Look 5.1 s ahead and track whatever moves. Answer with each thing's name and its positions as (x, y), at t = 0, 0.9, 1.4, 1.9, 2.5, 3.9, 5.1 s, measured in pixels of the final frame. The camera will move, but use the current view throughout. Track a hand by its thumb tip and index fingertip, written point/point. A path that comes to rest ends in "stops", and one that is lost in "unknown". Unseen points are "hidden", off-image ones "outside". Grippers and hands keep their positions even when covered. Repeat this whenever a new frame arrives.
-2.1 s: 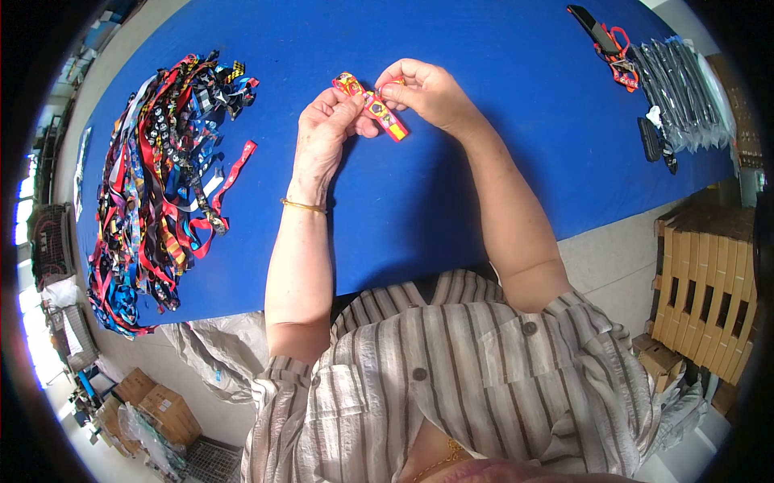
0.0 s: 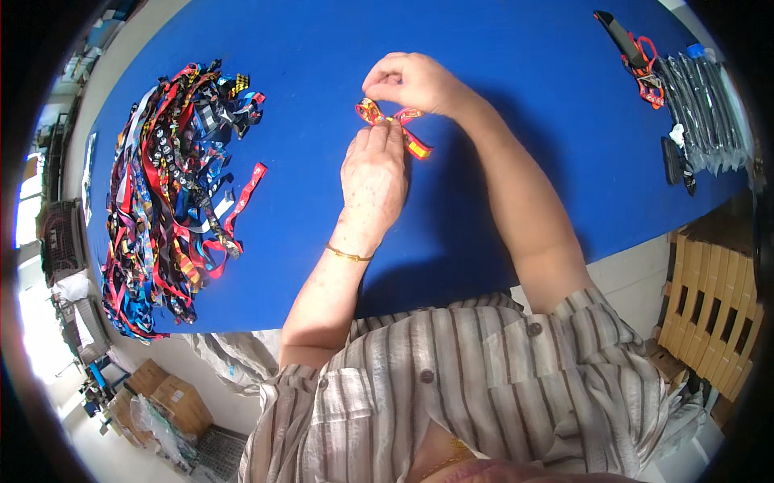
left hand: (391, 151)/(399, 120) (394, 149)/(393, 119) (391, 148)/(393, 117) (394, 140)/(393, 112) (399, 138)/(392, 116) (314, 128)/(317, 122) (327, 129)/(329, 120)
right hand: (376, 91)/(378, 86) (413, 101)/(420, 97) (418, 120)/(429, 115) (413, 152)/(432, 151) (424, 143)/(444, 146) (451, 92)/(460, 116) (425, 107)/(430, 92)

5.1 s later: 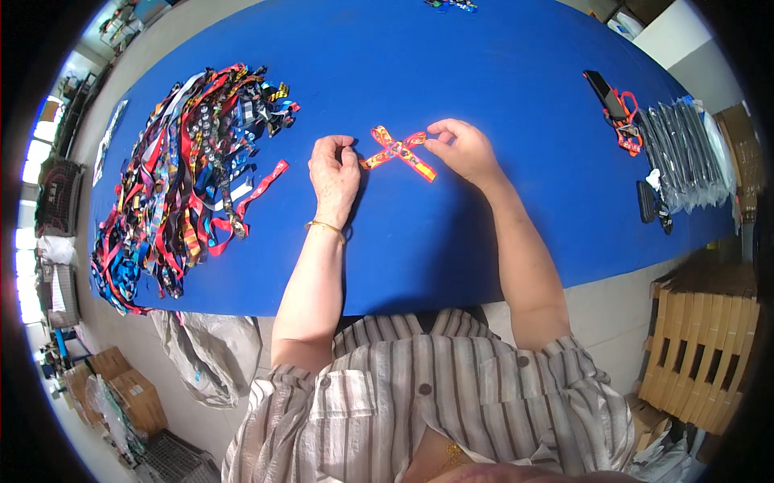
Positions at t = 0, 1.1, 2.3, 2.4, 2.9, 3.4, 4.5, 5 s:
red and yellow ribbon bow: (397, 149) (469, 119) stops
black ribbon with white skulls: hidden (223, 186) (230, 132) (246, 126) (310, 143) (320, 146) (343, 152) (352, 149)
dark ribbon with yellow pattern: hidden hidden hidden (254, 130) (318, 155) (341, 149) (384, 154) (372, 202)
left hand: (345, 148)/(348, 141) (336, 142)/(336, 136) (264, 145)/(258, 138) (283, 139)/(278, 131) (385, 162)/(389, 156) (398, 172)/(400, 169) (322, 134)/(320, 143) (333, 140)/(336, 132)
right hand: (429, 142)/(435, 132) (507, 101)/(513, 102) (412, 155)/(412, 152) (412, 155)/(411, 152) (410, 162)/(403, 145) (409, 165)/(401, 155) (429, 132)/(420, 142) (375, 218)/(368, 217)

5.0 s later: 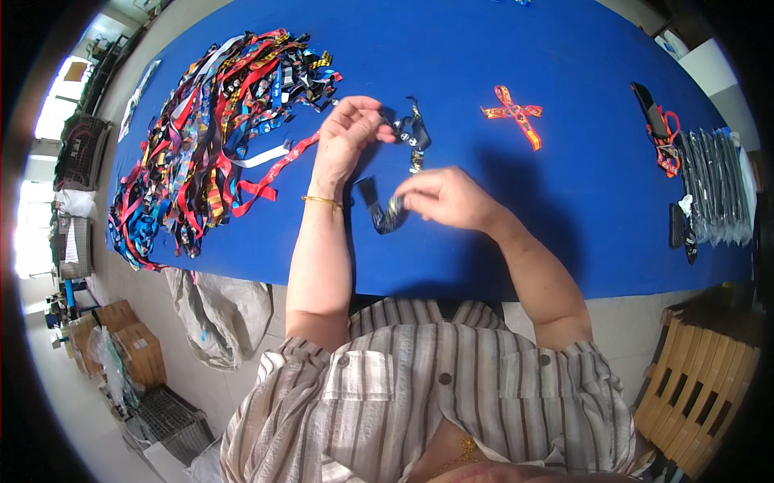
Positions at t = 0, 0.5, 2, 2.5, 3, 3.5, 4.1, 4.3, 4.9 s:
black ribbon with white skulls: (393, 124) (368, 117) (426, 135) (430, 141) (439, 132) (440, 150) (439, 143) (443, 144) (460, 139)
dark ribbon with yellow pattern: (409, 181) (420, 147) (374, 111) (325, 142) stops
left hand: (374, 114)/(378, 106) (422, 161)/(428, 142) (345, 105)/(356, 97) (391, 108)/(384, 90) (412, 116)/(411, 126) (422, 137)/(419, 118) (419, 115)/(432, 113) (426, 112)/(439, 113) (438, 113)/(437, 111)
right hand: (409, 198)/(401, 196) (427, 151)/(423, 157) (442, 134)/(439, 135) (440, 139)/(438, 132) (450, 126)/(452, 122) (441, 131)/(441, 128) (449, 123)/(431, 135) (442, 131)/(422, 145) (477, 119)/(457, 115)

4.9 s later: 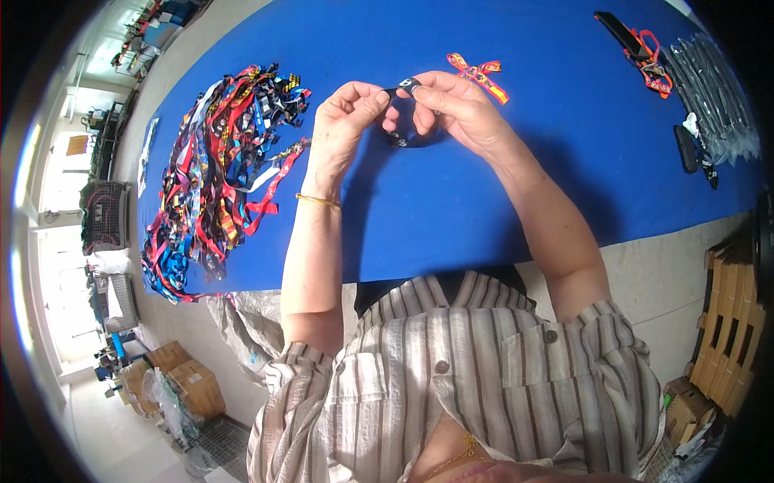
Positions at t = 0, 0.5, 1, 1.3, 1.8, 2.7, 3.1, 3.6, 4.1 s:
black ribbon with white skulls: (402, 111) (414, 104) (414, 117) (413, 121) (412, 126) (424, 134) (424, 119) (418, 135) (404, 121)
left hand: (387, 96)/(388, 95) (395, 98)/(398, 95) (406, 113)/(408, 108) (406, 116)/(409, 116) (397, 108)/(399, 122) (414, 116)/(412, 127) (393, 160)/(402, 140) (409, 122)/(411, 106) (393, 100)/(395, 100)
right hand: (421, 89)/(404, 92) (422, 87)/(401, 76) (413, 104)/(398, 87) (410, 111)/(396, 98) (407, 107)/(403, 96) (407, 101)/(405, 105) (415, 87)/(418, 92) (403, 105)/(406, 107) (403, 102)/(407, 104)

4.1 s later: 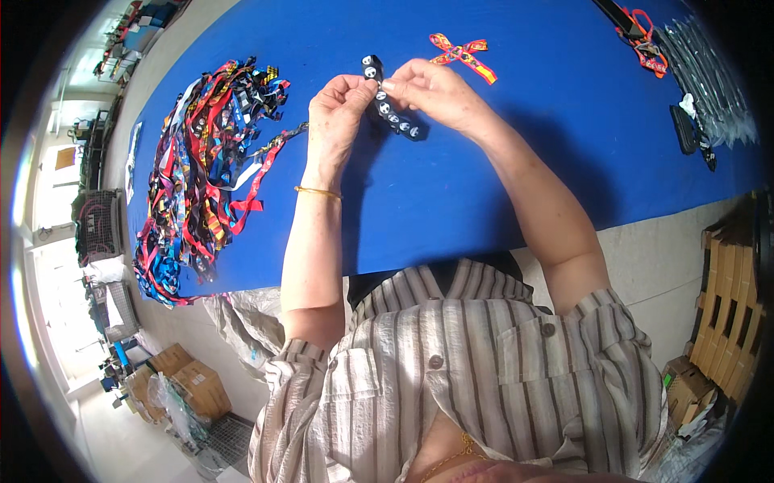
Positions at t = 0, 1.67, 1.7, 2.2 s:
black ribbon with white skulls: (386, 106) (376, 95) (377, 95) (361, 98)
left hand: (373, 85)/(375, 85) (335, 87)/(344, 90) (335, 86)/(344, 90) (328, 90)/(341, 92)
right hand: (384, 86)/(388, 88) (405, 98)/(399, 85) (405, 98)/(400, 86) (405, 93)/(408, 88)

